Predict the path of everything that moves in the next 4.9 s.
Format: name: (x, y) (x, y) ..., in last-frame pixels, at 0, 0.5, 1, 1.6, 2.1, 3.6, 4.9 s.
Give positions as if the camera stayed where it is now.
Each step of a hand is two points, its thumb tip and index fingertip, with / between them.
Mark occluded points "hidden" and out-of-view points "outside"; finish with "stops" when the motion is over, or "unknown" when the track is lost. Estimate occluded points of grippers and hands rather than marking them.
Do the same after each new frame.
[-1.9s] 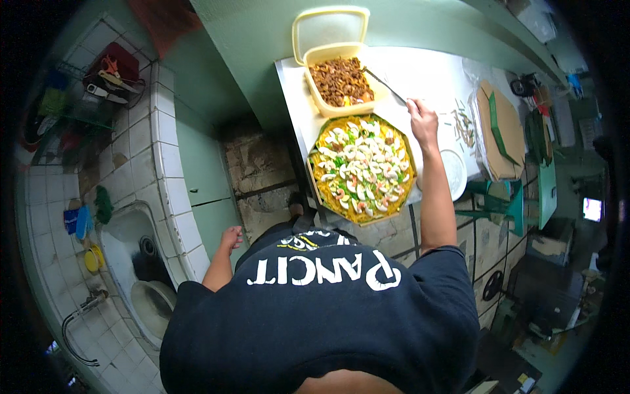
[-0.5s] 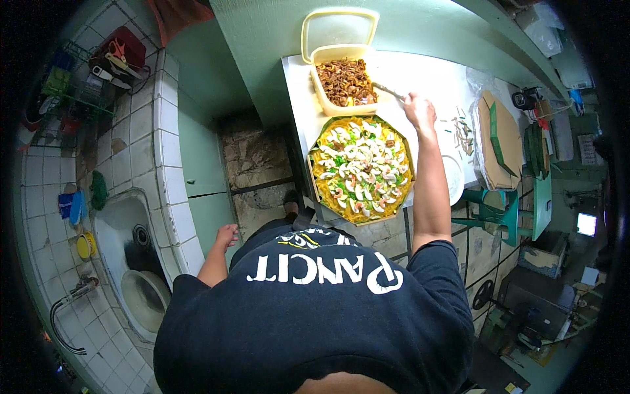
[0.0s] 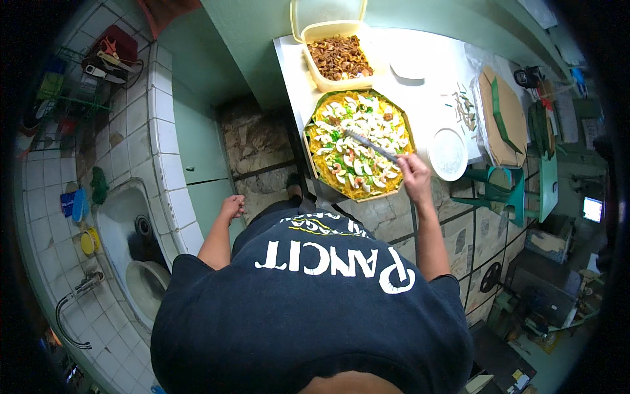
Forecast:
metal tongs: (375, 148) (382, 121) (352, 64) (429, 154) (430, 160) (378, 61) (403, 151)
left hand: (242, 197)/(244, 197) (243, 202)/(246, 203) (238, 210)/(239, 210) (240, 199)/(243, 200) (243, 199)/(245, 201) (238, 197)/(241, 198) (250, 205)/(252, 206)
right hand: (401, 159)/(398, 156) (407, 139)/(403, 137) (366, 66)/(370, 67) (443, 168)/(443, 163) (445, 178)/(446, 172) (390, 60)/(398, 63) (428, 170)/(424, 165)

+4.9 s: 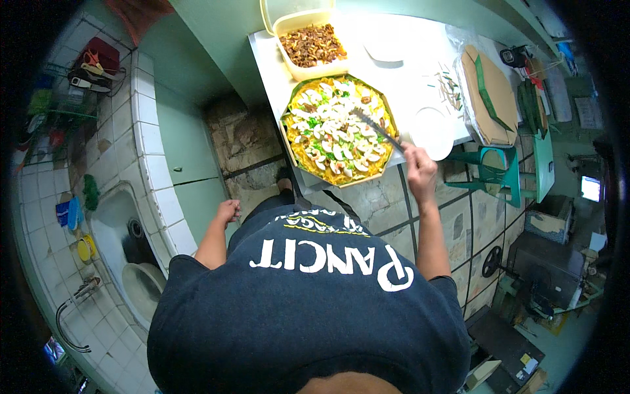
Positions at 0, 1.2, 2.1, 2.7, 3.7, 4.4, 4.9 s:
metal tongs: (381, 131) (344, 40) (390, 159) (398, 162) (312, 32) (402, 154) (412, 109)
left hand: (238, 201)/(240, 202) (230, 187)/(233, 187) (230, 203)/(232, 204) (237, 195)/(239, 197) (223, 203)/(226, 203) (234, 188)/(235, 190) (233, 200)/(235, 202)
right hand: (409, 149)/(405, 144) (356, 47)/(360, 49) (411, 166)/(410, 165) (418, 176)/(416, 172) (322, 30)/(329, 33) (420, 162)/(422, 165) (429, 120)/(428, 119)

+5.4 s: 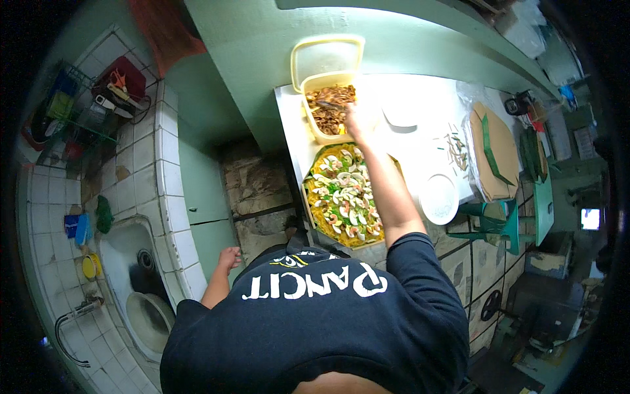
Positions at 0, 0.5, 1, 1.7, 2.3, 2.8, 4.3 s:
metal tongs: (335, 107) (359, 112) (374, 114) (380, 135) (397, 156) (383, 187) (379, 191)
right hand: (348, 112)/(350, 109) (372, 118)/(371, 115) (387, 116)/(391, 116) (399, 148)/(398, 148) (417, 173)/(414, 173) (401, 197)/(401, 198) (394, 203)/(397, 202)

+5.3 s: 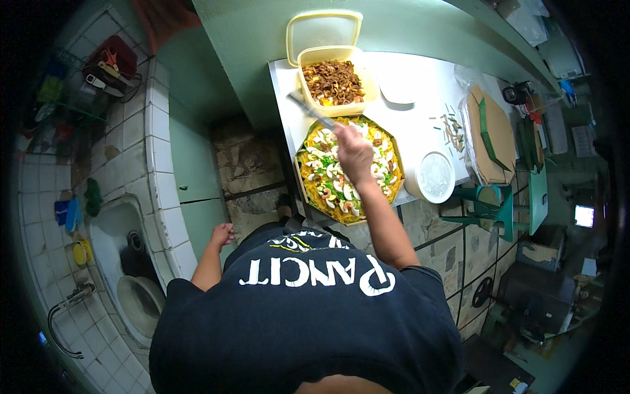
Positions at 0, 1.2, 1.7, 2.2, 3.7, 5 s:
metal tongs: (316, 114) (366, 96) (344, 97) (368, 93) (367, 163) (365, 173)
right hand: (340, 131)/(342, 130) (375, 93)/(380, 94) (354, 96)/(357, 95) (381, 97)/(385, 96) (384, 169)/(388, 169) (388, 183)/(388, 179)

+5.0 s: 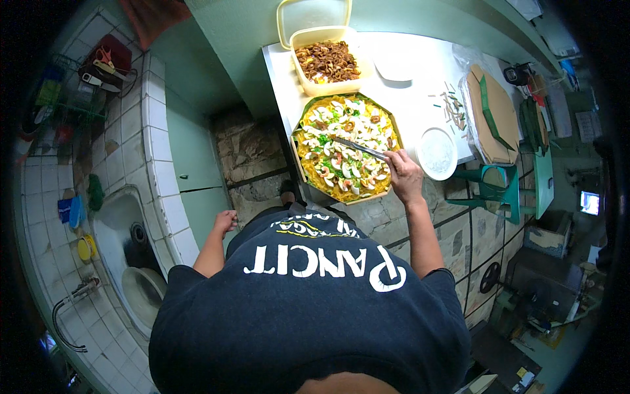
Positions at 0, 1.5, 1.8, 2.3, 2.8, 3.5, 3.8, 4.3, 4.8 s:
metal tongs: (363, 150) (324, 56) (316, 48) (374, 147) (378, 160) (353, 57) (360, 45) (371, 51) (402, 138)
right hand: (387, 159)/(387, 155) (335, 59)/(339, 64) (328, 49)/(332, 50) (399, 158)/(398, 157) (403, 172)/(401, 171) (362, 59)/(367, 62) (371, 51)/(376, 51) (389, 55)/(392, 57) (425, 135)/(427, 138)

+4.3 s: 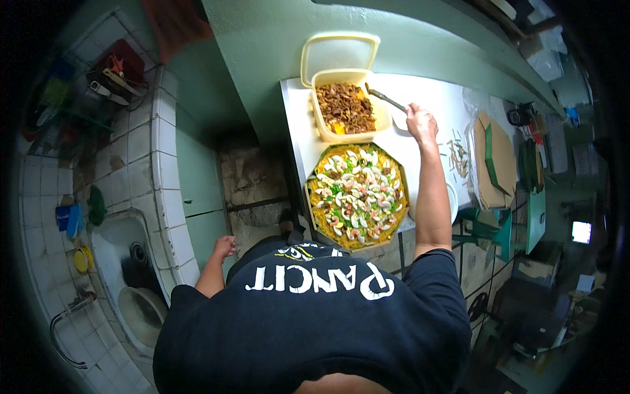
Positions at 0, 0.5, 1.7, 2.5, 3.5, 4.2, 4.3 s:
metal tongs: (390, 100) (409, 191) (359, 178) (402, 192) (381, 111) (408, 218) (400, 221)
right hand: (407, 107)/(409, 108) (431, 190)/(432, 191) (386, 189)/(385, 186) (420, 201)/(421, 201) (393, 114)/(395, 115) (427, 232)/(424, 233) (418, 238)/(416, 238)

